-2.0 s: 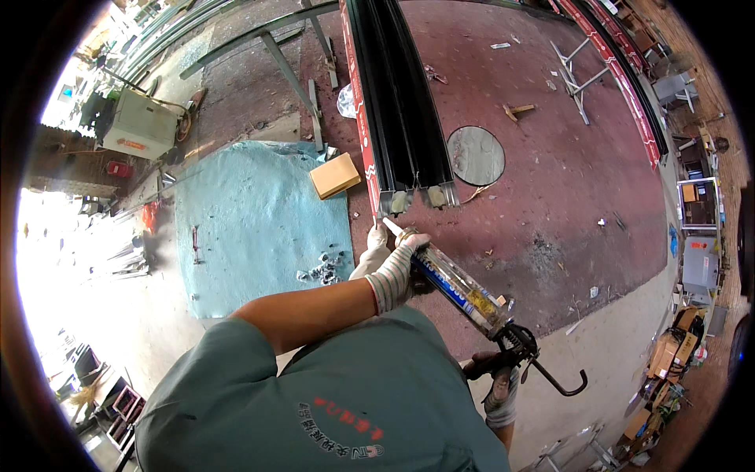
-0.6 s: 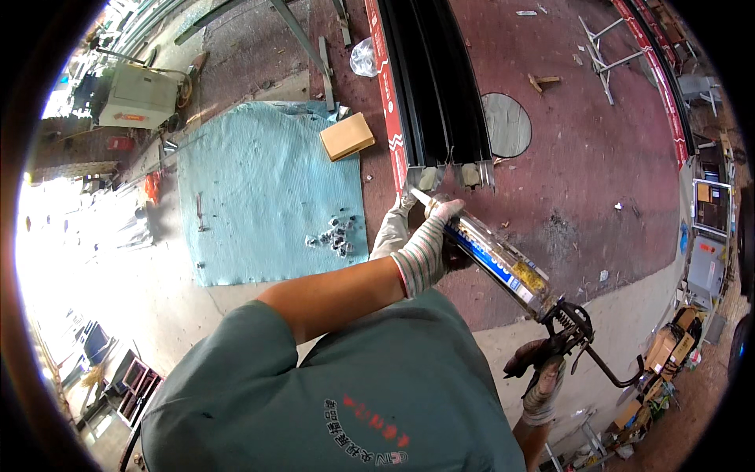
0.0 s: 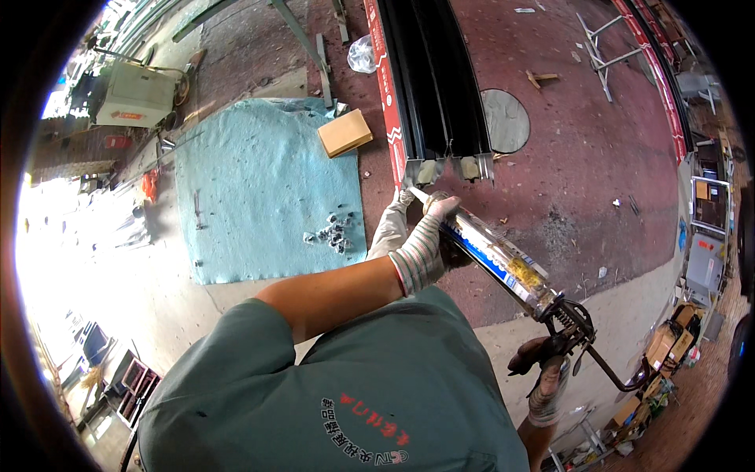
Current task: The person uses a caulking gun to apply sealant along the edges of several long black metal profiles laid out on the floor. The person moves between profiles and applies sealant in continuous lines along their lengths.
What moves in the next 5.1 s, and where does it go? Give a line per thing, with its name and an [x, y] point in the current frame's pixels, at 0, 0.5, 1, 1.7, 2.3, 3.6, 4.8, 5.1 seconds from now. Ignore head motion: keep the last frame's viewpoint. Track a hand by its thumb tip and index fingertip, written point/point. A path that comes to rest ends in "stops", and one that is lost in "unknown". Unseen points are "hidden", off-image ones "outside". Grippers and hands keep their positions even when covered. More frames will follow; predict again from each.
caulking gun with sealant cartridge: [519, 277] [524, 283] [523, 279] [525, 281] [499, 312] [438, 302] [461, 308] [471, 300]
left hand: [456, 199]/[453, 207] [480, 200]/[474, 205] [474, 195]/[473, 203] [481, 202]/[469, 200] [479, 222]/[476, 234] [478, 218]/[462, 237] [504, 216]/[485, 240] [504, 209]/[488, 233]
right hand: [553, 363]/[529, 344] [557, 368]/[526, 334] [548, 364]/[520, 343] [547, 363]/[520, 343] [489, 376]/[499, 361] [403, 354]/[403, 346] [414, 368]/[420, 353] [429, 366]/[426, 350]

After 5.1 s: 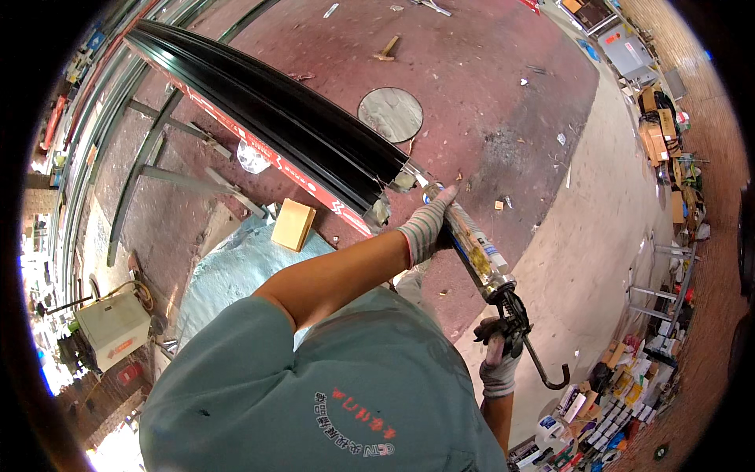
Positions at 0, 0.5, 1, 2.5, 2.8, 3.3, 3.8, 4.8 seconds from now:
caulking gun with sealant cartridge: [486, 265] [485, 263] [483, 273] [486, 262] [487, 262] [487, 261] [489, 256] [495, 242]
left hand: [452, 186]/[457, 210] [454, 185]/[459, 209] [453, 190]/[458, 213] [417, 215]/[430, 233] [417, 216]/[428, 230] [417, 217]/[425, 229] [423, 207]/[433, 225] [413, 198]/[429, 209]
right hand: [499, 331]/[488, 323] [494, 330]/[489, 319] [522, 359]/[494, 329] [525, 304]/[509, 301] [526, 300]/[513, 300] [525, 298]/[513, 296] [526, 293]/[516, 294] [539, 280]/[523, 287]

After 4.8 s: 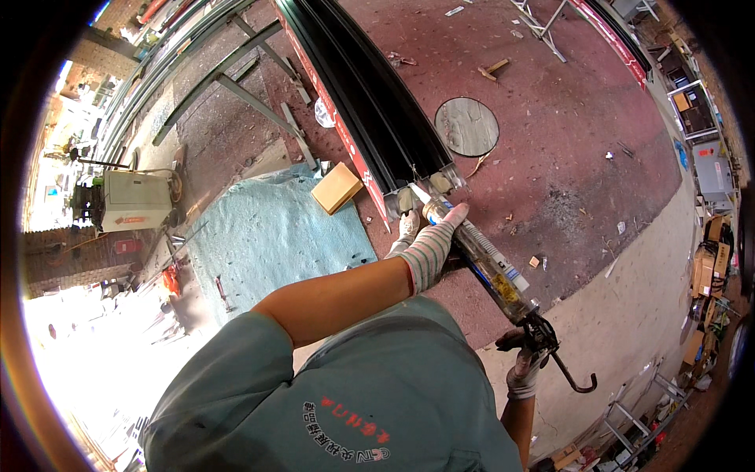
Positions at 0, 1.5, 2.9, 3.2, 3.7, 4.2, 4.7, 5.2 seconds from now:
caulking gun with sealant cartridge: [501, 283] [498, 299] [495, 303] [492, 306] [489, 305] [486, 306] [484, 316] [478, 319]
left hand: [443, 203]/[455, 222] [461, 227]/[454, 239] [450, 222]/[456, 241] [450, 229]/[453, 248] [445, 232]/[436, 235] [443, 228]/[443, 244] [444, 236]/[441, 249] [436, 242]/[438, 258]
right hand: [526, 343]/[507, 342] [522, 356]/[509, 342] [509, 366]/[503, 344] [511, 366]/[498, 349] [503, 359]/[492, 354] [506, 368]/[491, 351] [502, 375]/[493, 350] [503, 377]/[489, 354]

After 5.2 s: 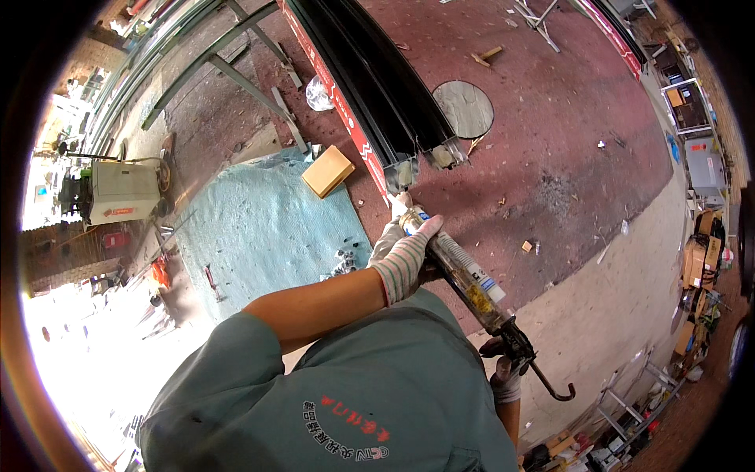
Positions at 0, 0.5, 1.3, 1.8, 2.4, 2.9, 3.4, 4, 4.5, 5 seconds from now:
caulking gun with sealant cartridge: [481, 297] [484, 281] [476, 299] [476, 307] [492, 290] [486, 279] [483, 277] [482, 283] [484, 287] [489, 289]
left hand: [437, 217]/[438, 235] [434, 199]/[437, 221] [435, 222]/[435, 239] [437, 230]/[434, 241] [471, 204]/[458, 212] [471, 186]/[460, 199] [459, 185]/[454, 200] [466, 201]/[451, 206] [473, 205]/[455, 207] [473, 202]/[474, 216]
right hand: [508, 357]/[491, 335] [500, 348]/[490, 334] [498, 362]/[486, 347] [494, 368]/[482, 346] [489, 357]/[497, 340] [482, 343]/[497, 323] [478, 341]/[496, 323] [482, 341]/[493, 330] stops

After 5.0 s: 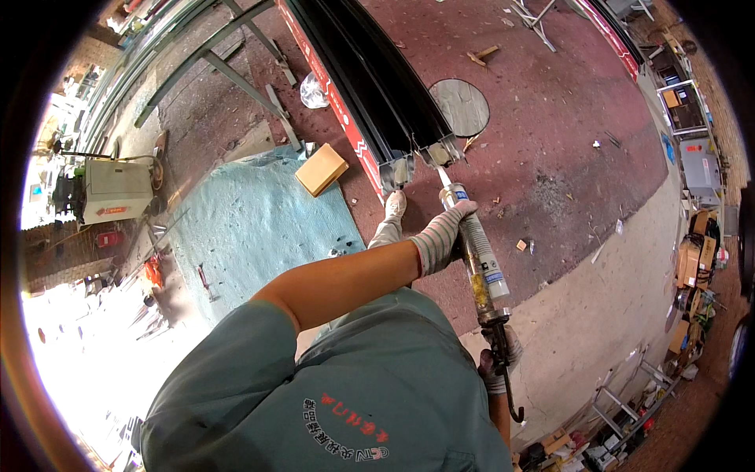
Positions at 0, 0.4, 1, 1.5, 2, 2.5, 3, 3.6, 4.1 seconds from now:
caulking gun with sealant cartridge: [487, 287] [485, 280] [483, 284] [486, 284] [488, 284] [496, 282] [491, 271] [499, 270] [486, 272]
left hand: [471, 198]/[471, 214] [470, 191]/[455, 200] [477, 201]/[458, 204] [482, 203]/[464, 209] [481, 205]/[462, 206] [488, 195]/[483, 210] [478, 180]/[476, 198] [493, 175]/[487, 194] [467, 178]/[464, 195]
right hand: [480, 346]/[495, 330] [480, 339]/[497, 324] [477, 344]/[495, 325] [480, 341]/[488, 330] [479, 343]/[486, 331] [483, 343]/[489, 329] [481, 333]/[491, 320] [488, 332]/[500, 318] [488, 337]/[491, 323]

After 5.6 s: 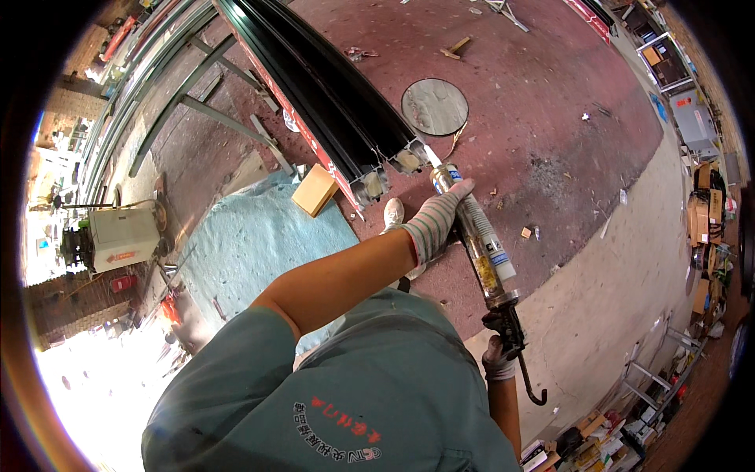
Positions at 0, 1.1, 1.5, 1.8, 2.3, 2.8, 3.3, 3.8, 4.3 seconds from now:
caulking gun with sealant cartridge: [492, 269] [496, 278] [487, 278] [488, 278] [485, 269] [487, 274] [482, 274] [478, 275] [472, 272]
left hand: [475, 181]/[466, 197] [480, 202]/[458, 210] [472, 199]/[447, 209] [474, 198]/[451, 210] [453, 181]/[457, 201] [470, 193]/[456, 207] [451, 192]/[454, 207] [443, 192]/[445, 208] [438, 193]/[437, 209]
right hand: [496, 331]/[489, 319] [501, 336]/[490, 325] [494, 334]/[484, 326] [497, 333]/[487, 325] [491, 330]/[483, 319] [492, 333]/[484, 325] [487, 333]/[483, 321] [480, 333]/[483, 317] [476, 331]/[480, 314]

